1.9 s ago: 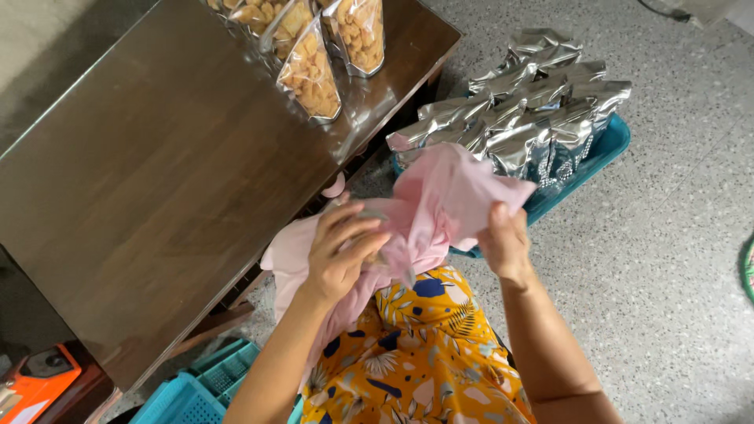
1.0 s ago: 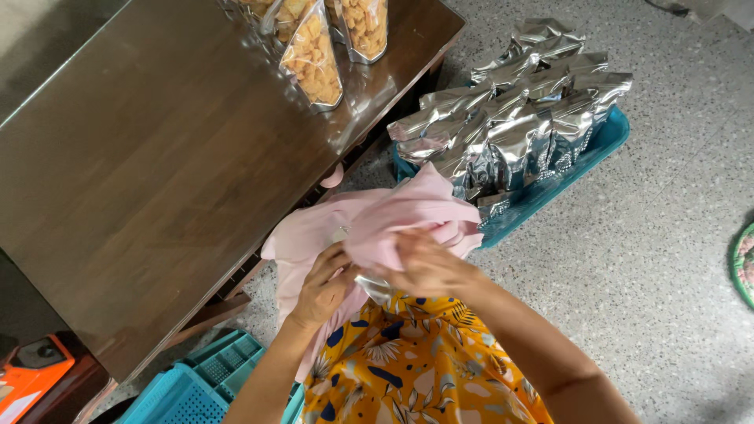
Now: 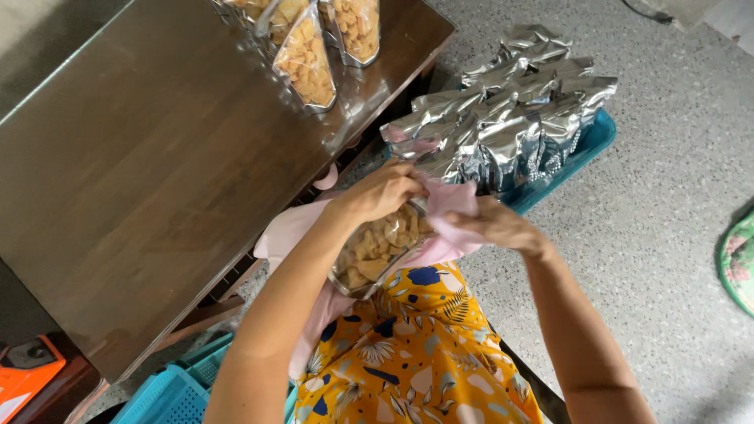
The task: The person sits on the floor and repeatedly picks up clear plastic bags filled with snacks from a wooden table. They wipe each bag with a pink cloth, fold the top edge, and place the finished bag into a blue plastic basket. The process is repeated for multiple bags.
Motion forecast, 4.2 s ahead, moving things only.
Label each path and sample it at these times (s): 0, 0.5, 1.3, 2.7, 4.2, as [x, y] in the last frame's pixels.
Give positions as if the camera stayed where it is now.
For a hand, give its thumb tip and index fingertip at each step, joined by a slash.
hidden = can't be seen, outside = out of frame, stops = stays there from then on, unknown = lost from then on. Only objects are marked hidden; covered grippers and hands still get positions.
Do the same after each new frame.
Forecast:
pink cloth: [406, 236] [317, 239] [314, 242] [327, 231] [324, 236]
left hand: [408, 197]/[426, 195] [398, 181]/[403, 176] [388, 184]/[394, 175] [408, 190]/[389, 175] [399, 180]/[397, 183]
right hand: [454, 225]/[445, 209] [419, 199]/[435, 206] [405, 193]/[425, 201] [439, 213]/[439, 189] [435, 229]/[443, 233]

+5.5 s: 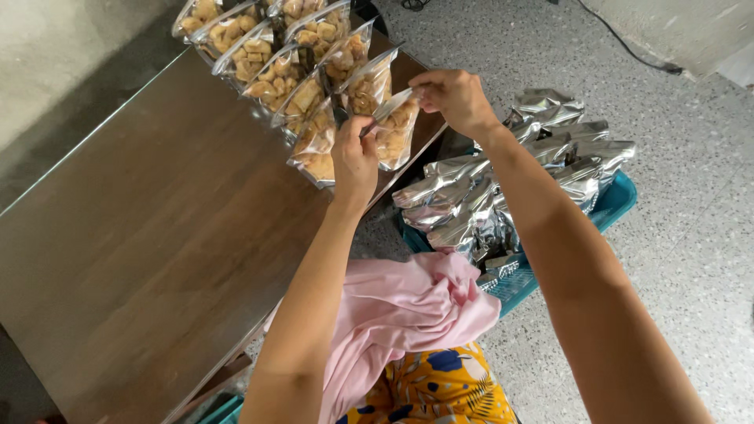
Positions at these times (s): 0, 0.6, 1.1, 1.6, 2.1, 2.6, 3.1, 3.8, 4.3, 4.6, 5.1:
pink cloth: [395, 309] [395, 309] [395, 309] [395, 309] [395, 309] [382, 312] [448, 306] [391, 283] [429, 314] [381, 283] [447, 295]
clear and foil snack pouch: [395, 130] [385, 103] stops
clear and foil snack pouch: [455, 233] [455, 233] [467, 208] [487, 216] [448, 272] [380, 280] [384, 289] [365, 307] [387, 292] [350, 322] [396, 289]
left hand: [369, 133]/[369, 121] [386, 152]/[376, 140] [454, 227]/[442, 219] [488, 215]/[482, 221] [405, 259]/[403, 232] [316, 290]/[326, 282] [325, 299]/[338, 295] [351, 320]/[350, 310] [349, 319]/[351, 309] [352, 329]/[354, 319] [361, 324]/[352, 330]
right hand: [426, 88]/[414, 79] [473, 175]/[471, 162] [464, 246]/[469, 221] [483, 236]/[500, 210] [444, 227]/[424, 215] [483, 273]/[494, 274] [571, 278]/[545, 258] [400, 258]/[400, 259] [532, 284]/[497, 267] [372, 307]/[367, 286] [589, 286]/[564, 263]

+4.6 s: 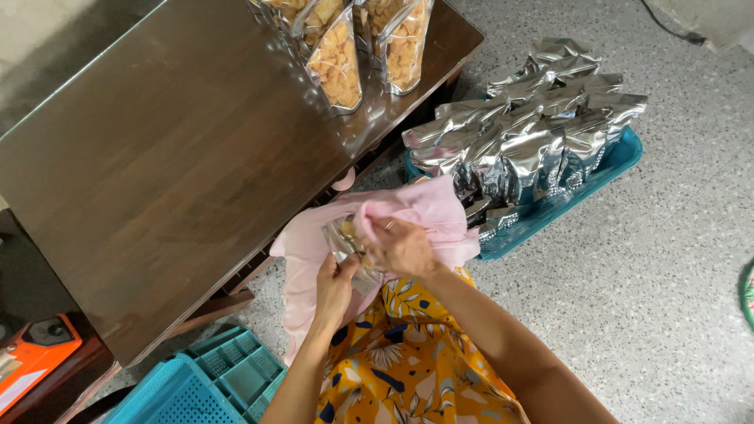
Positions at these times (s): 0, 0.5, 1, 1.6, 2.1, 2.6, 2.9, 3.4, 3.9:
pink cloth: [383, 224] [445, 232] [375, 228] [411, 229] [357, 237] [400, 256] [330, 238] [325, 248] [445, 242]
clear and foil snack pouch: [353, 245] [400, 209] [370, 274] [390, 247] [400, 241] [390, 242] [392, 231] [391, 233] [394, 237]
left hand: [354, 256]/[356, 248] [364, 245]/[355, 250] [356, 280]/[357, 281] [368, 263]/[364, 272] [363, 260]/[357, 266] [418, 200]/[433, 198] [408, 180]/[408, 174] [405, 181]/[405, 177] [438, 189]/[411, 176]
right hand: [374, 237]/[371, 216] [578, 216]/[558, 200] [373, 255]/[370, 240] [447, 230]/[429, 231] [447, 191]/[440, 196] [468, 238]/[465, 223] [438, 223]/[446, 224] [435, 215]/[444, 220] [536, 225]/[525, 230]

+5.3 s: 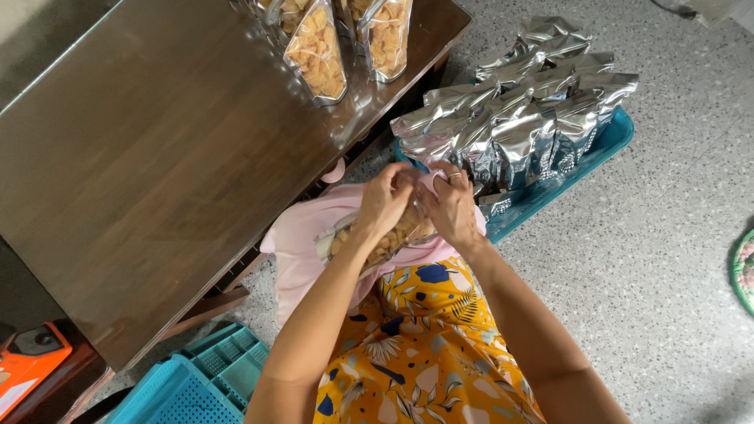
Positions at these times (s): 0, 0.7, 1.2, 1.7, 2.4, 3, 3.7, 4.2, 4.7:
pink cloth: [324, 241] [329, 238] [333, 232] [377, 255] [377, 255] [377, 255] [377, 255] [367, 236] [407, 216]
clear and foil snack pouch: [389, 232] [390, 232] [391, 227] [353, 239] [126, 25] outside stops
clear and foil snack pouch: [476, 147] [476, 147] [476, 147] [476, 147] [476, 147] [476, 147] [476, 147] [499, 123] [476, 61]
left hand: [410, 181]/[408, 166] [403, 172]/[404, 169] [402, 169]/[402, 167] [339, 177]/[340, 172] [72, 15]/[67, 15] [112, 11]/outside [425, 143]/[420, 133] [474, 159]/[465, 159] [398, 145]/[392, 143]
right hand: [423, 189]/[426, 180] [418, 190]/[420, 187] [462, 214]/[474, 212] [395, 199]/[392, 190] outside outside [459, 177]/[460, 173] [461, 183]/[454, 211] [544, 194]/[527, 194]

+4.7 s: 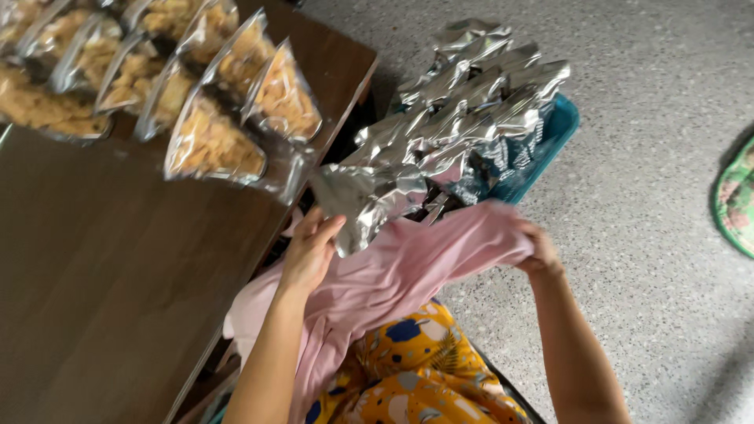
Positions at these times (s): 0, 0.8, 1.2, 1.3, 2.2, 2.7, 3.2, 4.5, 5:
pink cloth: [377, 277] [356, 320] [345, 303] [342, 302] [352, 286] [364, 314] [350, 294] [374, 317] [286, 322]
clear and foil snack pouch: [368, 203] [280, 380] [305, 338] [300, 331] [276, 378] [307, 372] [320, 332] [297, 396] [303, 384]
left hand: [344, 218]/[338, 217] [306, 332]/[309, 320] [315, 350]/[320, 341] [313, 348]/[316, 338] [312, 340]/[318, 332] [312, 338]/[317, 330] [330, 381]/[338, 373] [346, 261]/[346, 251] [337, 259]/[338, 250]
right hand: [513, 223]/[497, 219] [420, 331]/[399, 305] [348, 367]/[353, 338] [321, 371]/[326, 346] [341, 357]/[357, 334] [444, 219]/[427, 223] [353, 362]/[353, 341] [405, 302]/[401, 294] [346, 252]/[360, 248]

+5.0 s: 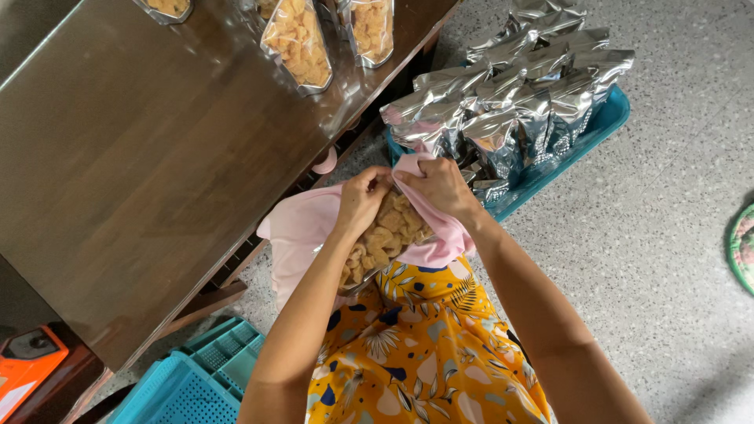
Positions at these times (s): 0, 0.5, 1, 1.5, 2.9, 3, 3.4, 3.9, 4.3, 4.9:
pink cloth: [330, 230] [325, 232] [416, 243] [337, 227] [327, 228] [328, 227] [333, 227] [311, 255] stops
clear and foil snack pouch: [383, 236] [386, 233] [388, 232] [386, 235] [393, 236] [392, 236] [391, 236] [380, 243] [323, 244] [139, 50]
left hand: [391, 179]/[392, 173] [386, 177]/[385, 174] [417, 175]/[389, 165] [406, 187]/[394, 159] [400, 175]/[402, 173] [401, 174]/[401, 175] [404, 175]/[405, 174] [396, 188]/[398, 178] [303, 205]/[301, 198] [90, 41]/[87, 30]
right hand: [400, 176]/[411, 178] [450, 240]/[453, 236] [516, 209]/[513, 212] [413, 201]/[423, 182] [413, 193]/[415, 188] [425, 203]/[427, 198] [446, 222]/[449, 219] [463, 189]/[482, 191] [360, 192]/[343, 182] [138, 1]/outside

